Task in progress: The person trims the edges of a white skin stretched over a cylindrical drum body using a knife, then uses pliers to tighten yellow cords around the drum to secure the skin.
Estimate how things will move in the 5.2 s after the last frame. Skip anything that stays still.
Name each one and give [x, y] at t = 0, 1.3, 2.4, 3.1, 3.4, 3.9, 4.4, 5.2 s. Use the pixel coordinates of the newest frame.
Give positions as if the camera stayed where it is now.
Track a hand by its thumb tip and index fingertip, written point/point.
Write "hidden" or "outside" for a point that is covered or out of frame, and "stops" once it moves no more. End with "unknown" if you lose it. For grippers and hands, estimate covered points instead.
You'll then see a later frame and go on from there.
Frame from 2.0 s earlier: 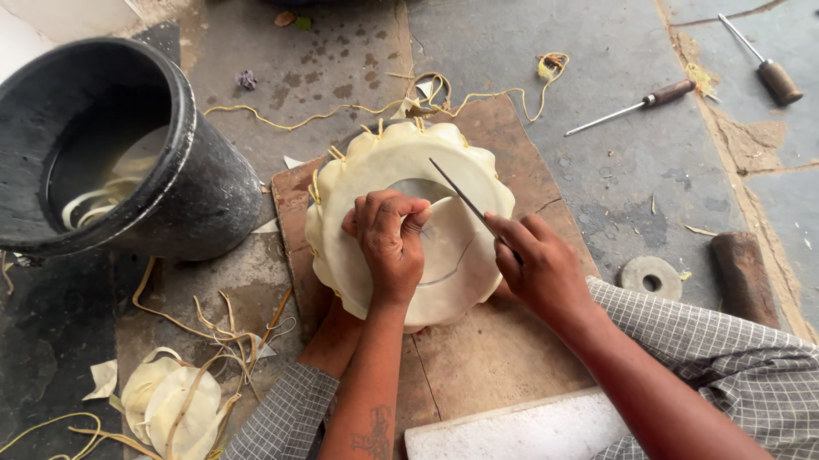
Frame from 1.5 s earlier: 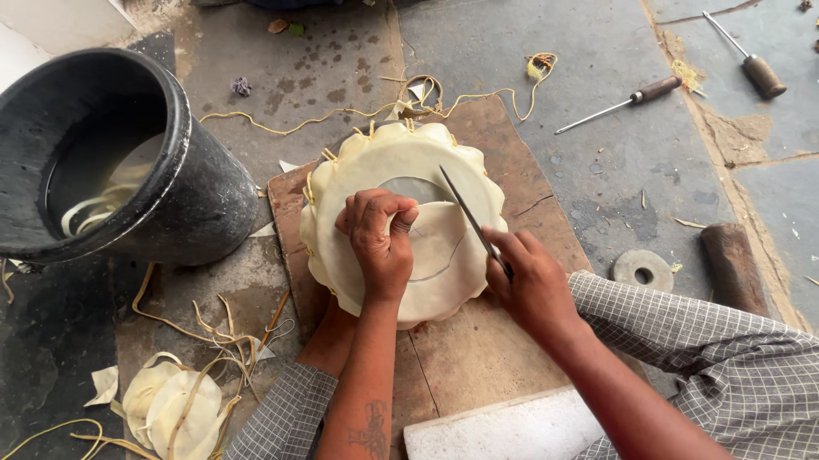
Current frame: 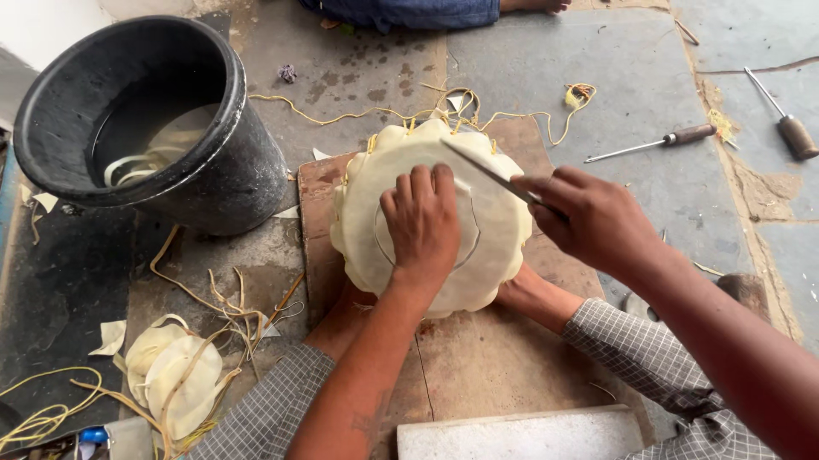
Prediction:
long knife with wooden handle: [512, 187] [498, 200] [502, 218] [507, 245] [559, 245] [550, 142] [508, 157] [480, 178]
round piece of white skin with a trailing strip: [458, 227] [457, 233] [460, 235] [458, 237] [434, 245] [411, 231] [375, 235] [375, 237]
left hand: [444, 189]/[440, 174] [444, 200]/[450, 192] [446, 199]/[450, 197] [449, 202]/[447, 200] [436, 205]/[442, 198] [367, 236]/[344, 218] [454, 183]/[448, 163] [451, 185]/[450, 178]
right hand: [536, 209]/[517, 180] [531, 230]/[510, 202] [523, 251]/[517, 223] [515, 278]/[517, 252] [555, 272]/[567, 249] [556, 153]/[549, 131] [528, 179]/[522, 146] [518, 204]/[494, 178]

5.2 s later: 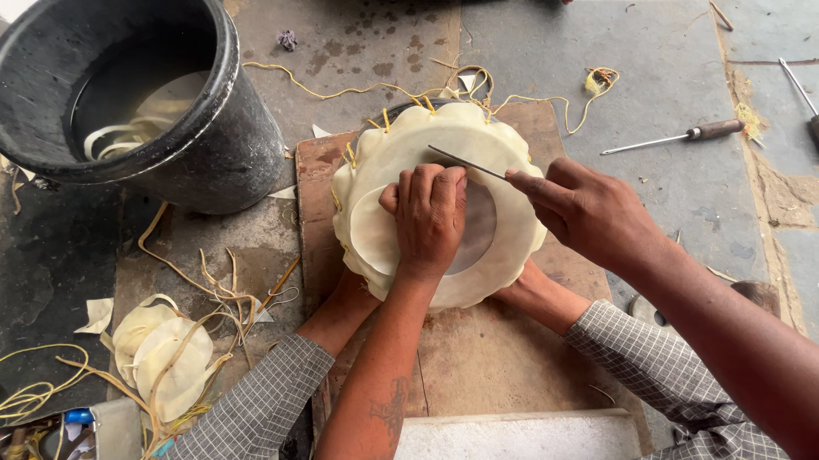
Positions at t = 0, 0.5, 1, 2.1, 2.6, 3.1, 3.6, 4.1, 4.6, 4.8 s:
metal drum with white skin and yellow cords: [439, 204] [439, 204] [439, 204] [439, 204] [439, 204] [459, 202] [443, 195] stops
long knife with wooden handle: [494, 174] [505, 185] [511, 195] [517, 234] [572, 244] [557, 123] [519, 157] [498, 168] [506, 182] [511, 198]
round piece of white skin with a trailing strip: [379, 230] [381, 232] [382, 228] [381, 226] [406, 232] [414, 246] [376, 246] stops
left hand: [464, 180]/[463, 173] [471, 185]/[469, 176] [472, 186]/[468, 176] [470, 190]/[465, 183] [439, 209]/[433, 161] [386, 239]/[359, 195] [473, 164]/[473, 150] [467, 164]/[467, 157] stops
right hand: [533, 204]/[509, 175] [536, 218]/[521, 190] [533, 232]/[523, 203] [515, 254]/[526, 224] [571, 244]/[582, 222] [562, 134]/[561, 107] [541, 192]/[538, 156] [527, 198]/[507, 171] [526, 218]/[515, 189] [527, 238]/[524, 206]

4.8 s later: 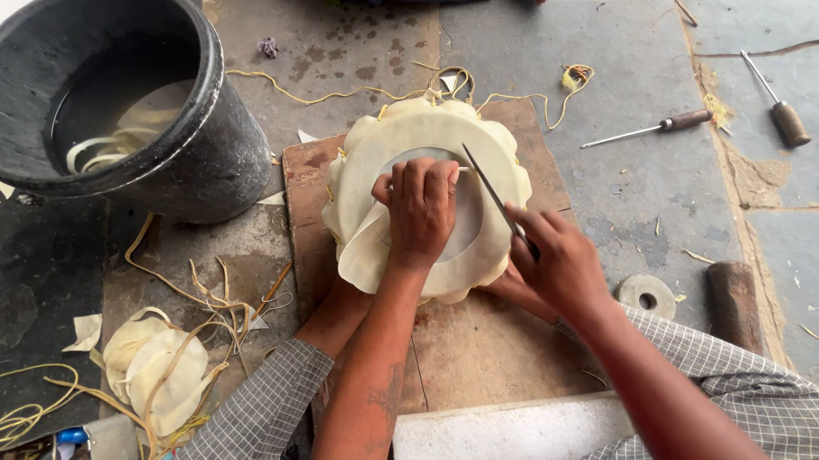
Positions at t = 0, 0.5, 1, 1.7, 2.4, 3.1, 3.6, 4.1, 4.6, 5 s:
long knife with wooden handle: [496, 199] [503, 220] [507, 257] [556, 241] [535, 142] [508, 191] [503, 189] [505, 200] [507, 224] [504, 231]
round piece of white skin with a trailing strip: [365, 252] [366, 249] [369, 249] [364, 236] [371, 301] [428, 275] stops
left hand: [453, 173]/[454, 166] [455, 174]/[453, 165] [453, 172]/[452, 166] [381, 146]/[398, 131] [394, 240]/[316, 193] [474, 183]/[469, 180] [475, 182]/[470, 179] [474, 183]/[469, 182] [471, 183]/[463, 181] [467, 182]/[459, 181]
right hand: [515, 238]/[509, 207] [511, 252]/[512, 223] [500, 269]/[512, 239] [557, 233]/[562, 212] [534, 143]/[530, 116] [528, 218]/[514, 192] [527, 220]/[513, 193] [520, 235]/[517, 204] [505, 239]/[516, 210] [498, 247]/[518, 216]

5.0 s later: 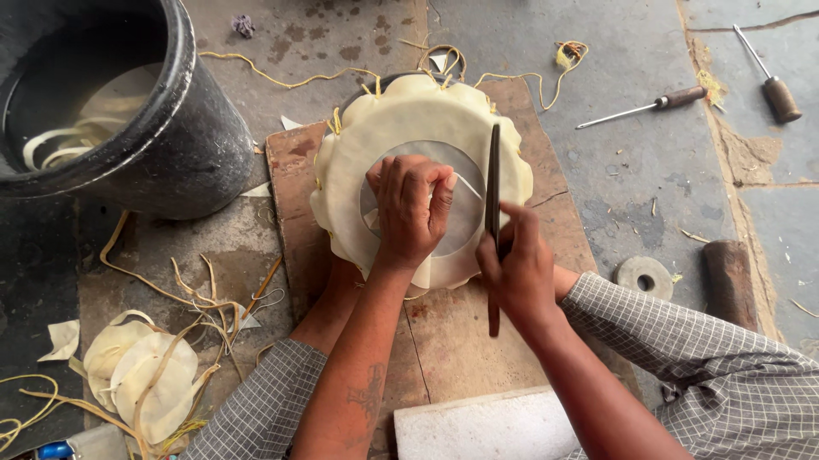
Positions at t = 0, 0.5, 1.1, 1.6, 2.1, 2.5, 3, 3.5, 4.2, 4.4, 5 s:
metal drum with white skin and yellow cords: [421, 184] [421, 184] [421, 184] [428, 129] [427, 101] [432, 153] [420, 153] [400, 117] [403, 119] [420, 140] [419, 151]
long knife with wooden handle: [493, 224] [487, 232] [610, 212] [632, 220] stops
round piece of white skin with a trailing strip: [420, 270] [417, 253] [212, 314] [232, 325] stops
left hand: [454, 173]/[445, 173] [404, 162]/[397, 161] [180, 270]/[157, 252] [377, 111]/[307, 99] [354, 41]/[338, 31] [418, 231]/[376, 195] [437, 165]/[400, 131] [402, 61]/[369, 43] [439, 134]/[404, 76] [440, 189]/[417, 120] [429, 234]/[423, 221]
right hand: [487, 238]/[507, 206] [479, 237]/[502, 208] [614, 225]/[617, 213] [513, 107]/[497, 104] [504, 100]/[507, 80] [526, 149]/[546, 124] [509, 84]/[510, 68] [478, 211]/[479, 200] [442, 157]/[459, 140] [434, 215]/[447, 208] [425, 245]/[439, 238]

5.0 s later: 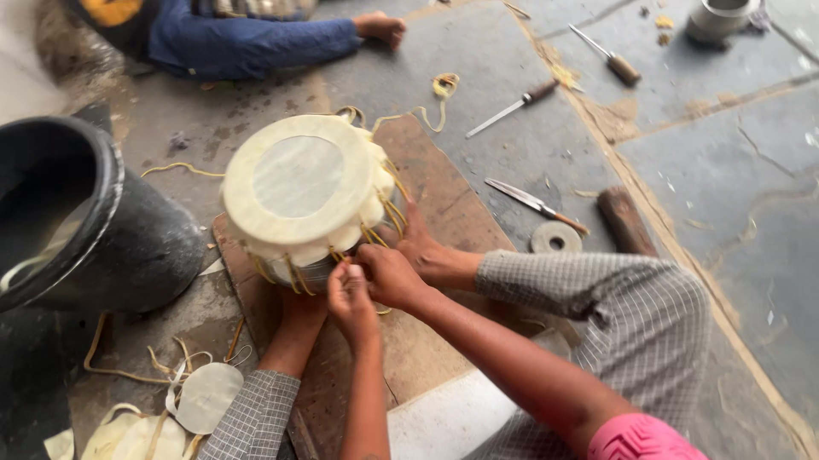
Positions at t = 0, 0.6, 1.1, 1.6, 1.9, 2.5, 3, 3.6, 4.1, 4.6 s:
metal drum with white skin and yellow cords: [314, 202] [282, 196] [279, 200] [303, 186] [295, 178] [331, 201] [323, 208] [326, 207] [330, 196] [322, 185]
blue-handled pliers: hidden [682, 295] [682, 295] [753, 327] [817, 355] [469, 415] [391, 287] [349, 241] [343, 224] [347, 198]
left hand: [357, 269]/[352, 260] [341, 272]/[321, 255] [352, 279]/[326, 272] [345, 255]/[332, 246] [352, 249]/[337, 242] [387, 256]/[372, 234] [354, 252]/[339, 226] [365, 256]/[351, 239] [356, 227]/[346, 210] [341, 220]/[338, 217]
right hand: [353, 278]/[364, 269] [689, 295]/[685, 288] [599, 331]/[600, 319] [669, 363]/[648, 334] [817, 357]/outside [475, 414]/[452, 367] [397, 309]/[392, 265] [375, 262]/[365, 214] [357, 233]/[365, 210] [359, 204]/[359, 183]

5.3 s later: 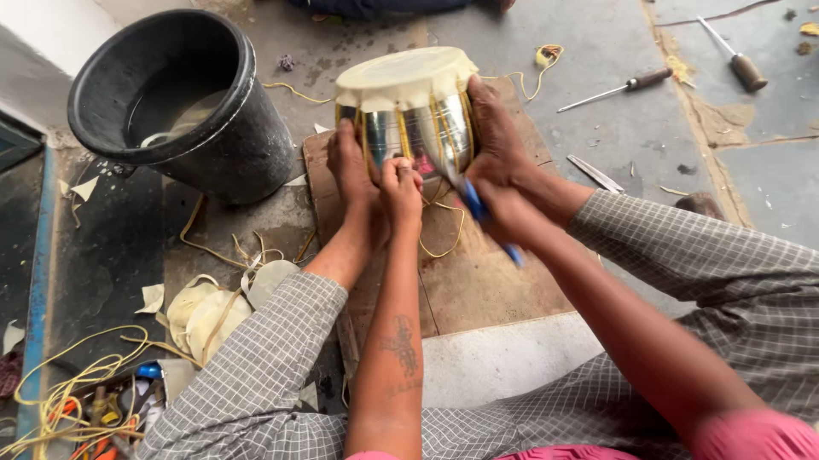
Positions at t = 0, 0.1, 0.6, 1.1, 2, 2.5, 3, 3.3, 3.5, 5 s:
metal drum with white skin and yellow cords: [407, 118] [407, 130] [405, 122] [409, 116] [415, 130] [404, 142] [398, 126] [400, 128] [400, 128] [374, 106]
blue-handled pliers: [471, 199] [502, 286] [487, 303] [487, 303] [487, 303] [488, 306] [494, 275] [462, 206] [442, 179] [486, 283]
left hand: [406, 164]/[413, 169] [406, 164]/[411, 171] [419, 172]/[419, 177] [425, 175]/[419, 180] [436, 176]/[433, 177] [427, 167]/[437, 187] [415, 172]/[422, 179] [415, 173]/[422, 188] [419, 173]/[424, 185] [305, 108]/[325, 109]
right hand: [476, 203]/[477, 196] [500, 282]/[489, 273] [459, 181]/[459, 176] [441, 172]/[449, 169] [440, 186]/[454, 181] [496, 302]/[484, 296] [488, 283]/[480, 269] [459, 232]/[463, 198] [451, 196]/[449, 175] [492, 299]/[479, 288]

